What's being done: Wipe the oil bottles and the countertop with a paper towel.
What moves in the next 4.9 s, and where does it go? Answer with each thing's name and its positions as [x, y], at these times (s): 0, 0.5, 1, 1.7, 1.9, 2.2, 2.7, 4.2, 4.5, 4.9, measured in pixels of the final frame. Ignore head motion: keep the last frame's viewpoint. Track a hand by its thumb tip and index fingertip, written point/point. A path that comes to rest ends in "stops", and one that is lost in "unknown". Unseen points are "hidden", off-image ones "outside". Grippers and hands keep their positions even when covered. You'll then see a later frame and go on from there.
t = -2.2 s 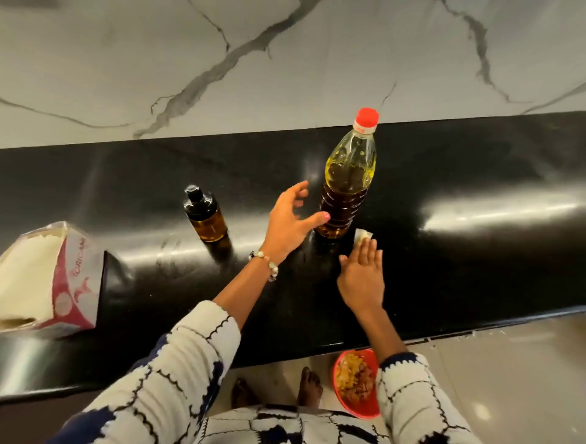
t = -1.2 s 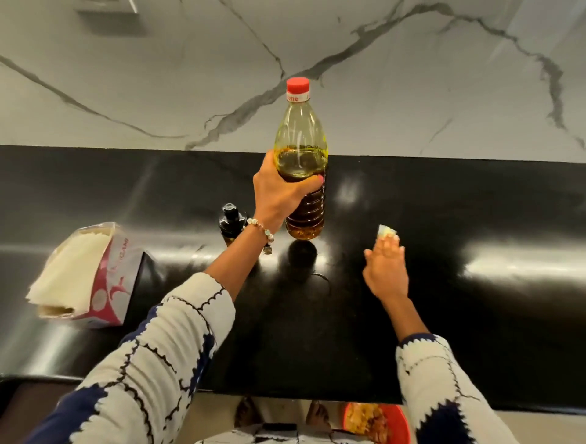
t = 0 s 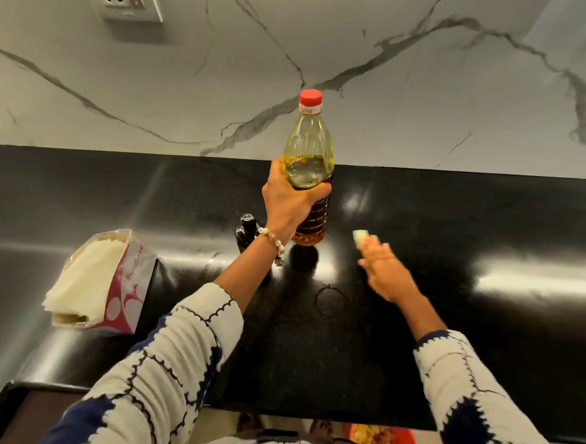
large oil bottle with red cap: [309, 170] [334, 196] [335, 202] stops
folded white paper towel: [361, 238] [342, 260] [433, 273] [378, 277] [414, 284] [287, 304] [334, 297] [286, 290] [321, 284] [294, 305]
left hand: [329, 186]/[298, 165] [353, 209]/[324, 185] [354, 225]/[321, 192] [280, 275]/[282, 269] [270, 285]/[272, 280] [268, 292]/[272, 287] [267, 289]/[272, 294] [236, 291]/[240, 291] [211, 298]/[214, 295] [218, 297]/[221, 294]
right hand: [364, 261]/[365, 239] [337, 286]/[342, 259] [407, 290]/[428, 282] [379, 305]/[381, 282] [389, 304]/[414, 291] [270, 341]/[291, 300] [313, 330]/[335, 313] [268, 319]/[284, 289] [302, 307]/[326, 279] [285, 331]/[294, 297]

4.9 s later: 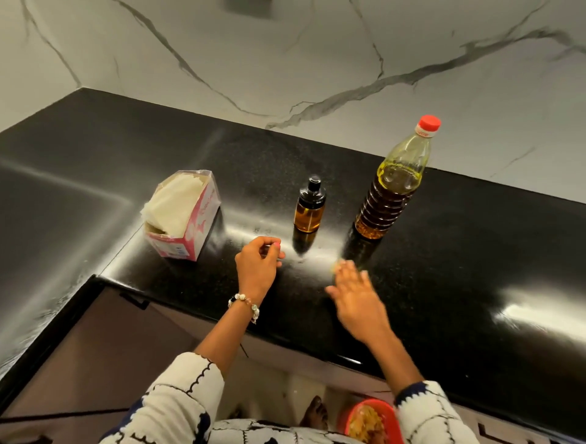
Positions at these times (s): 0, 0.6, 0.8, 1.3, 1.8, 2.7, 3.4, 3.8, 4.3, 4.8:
folded white paper towel: [340, 266] [270, 270] [341, 252] [260, 222] [355, 251] [335, 272] [328, 292] [379, 320] [290, 322] [428, 379]
left hand: [276, 243]/[279, 241] [255, 245]/[258, 243] [237, 241]/[241, 240] [216, 252]/[220, 250] [237, 254]/[241, 253] [293, 260]/[296, 259] [285, 267]/[288, 267] [285, 275]/[289, 275] [287, 283]/[291, 286] [429, 380]/[432, 358]
right hand: [330, 284]/[338, 262] [275, 293]/[277, 264] [331, 268]/[348, 247] [258, 243]/[263, 216] [348, 269]/[360, 249] [313, 291]/[325, 271] [307, 308]/[332, 292] [357, 338]/[378, 320] [296, 355]/[291, 327] [437, 376]/[430, 369]

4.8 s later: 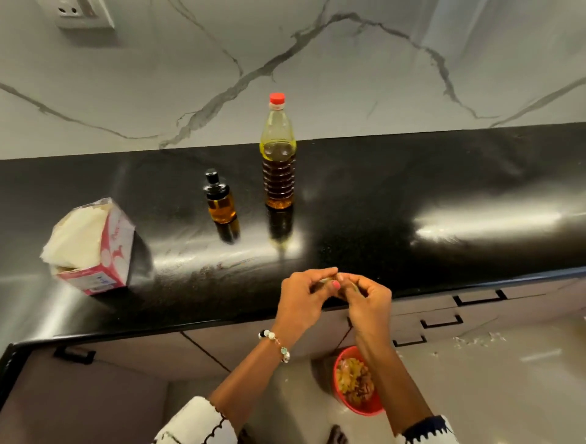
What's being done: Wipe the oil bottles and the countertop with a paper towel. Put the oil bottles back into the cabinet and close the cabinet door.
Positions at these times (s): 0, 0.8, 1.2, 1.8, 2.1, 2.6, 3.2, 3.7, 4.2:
folded white paper towel: [337, 284] [434, 349] hidden hidden hidden hidden hidden hidden hidden
left hand: [337, 284]/[336, 269] [431, 349]/[431, 354] [395, 348]/[396, 350] [371, 347]/[377, 347] [354, 295]/[362, 295] [270, 11]/[284, 7] outside outside unknown
right hand: [342, 278]/[335, 275] [438, 360]/[433, 343] [418, 363]/[410, 356] [406, 353]/[399, 343] [396, 295]/[389, 300] [352, 50]/[340, 60] outside outside unknown

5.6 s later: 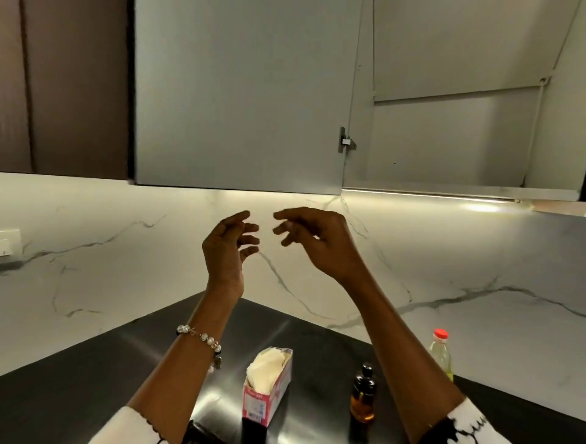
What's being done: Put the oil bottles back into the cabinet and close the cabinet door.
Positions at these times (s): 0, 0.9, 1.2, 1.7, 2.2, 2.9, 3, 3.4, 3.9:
large oil bottle with red cap: [440, 364] [433, 377] [431, 377] [423, 348] [462, 215] [488, 113] [490, 117] [479, 133] [482, 134]
small oil bottle with black cap: [363, 394] [364, 392] [364, 394] [376, 366] [393, 234] [426, 153] [430, 157] [432, 159] [433, 160]
left hand: [241, 224]/[249, 214] [375, 403]/[351, 377] [380, 408]/[365, 387] [392, 377]/[380, 364] [405, 233]/[396, 229] [447, 146]/[427, 146] [450, 150]/[429, 149] [449, 159]/[436, 156] [439, 159]/[425, 157]
right hand: [292, 218]/[278, 212] [415, 394]/[453, 385] [407, 391]/[437, 380] [402, 365]/[426, 347] [436, 233]/[460, 212] [461, 126]/[482, 109] [461, 128]/[483, 113] [457, 136]/[481, 125] [468, 138]/[496, 129]

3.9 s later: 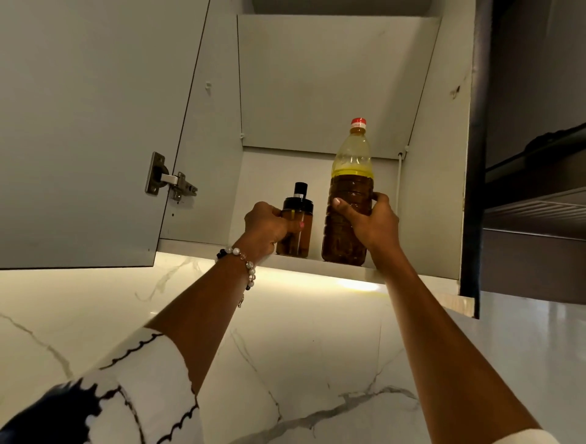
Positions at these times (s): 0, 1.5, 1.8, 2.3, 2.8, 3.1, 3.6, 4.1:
brown cabinet door with instruction sheet: [87, 119] outside outside outside [335, 114] [322, 139] [313, 157] [304, 146]

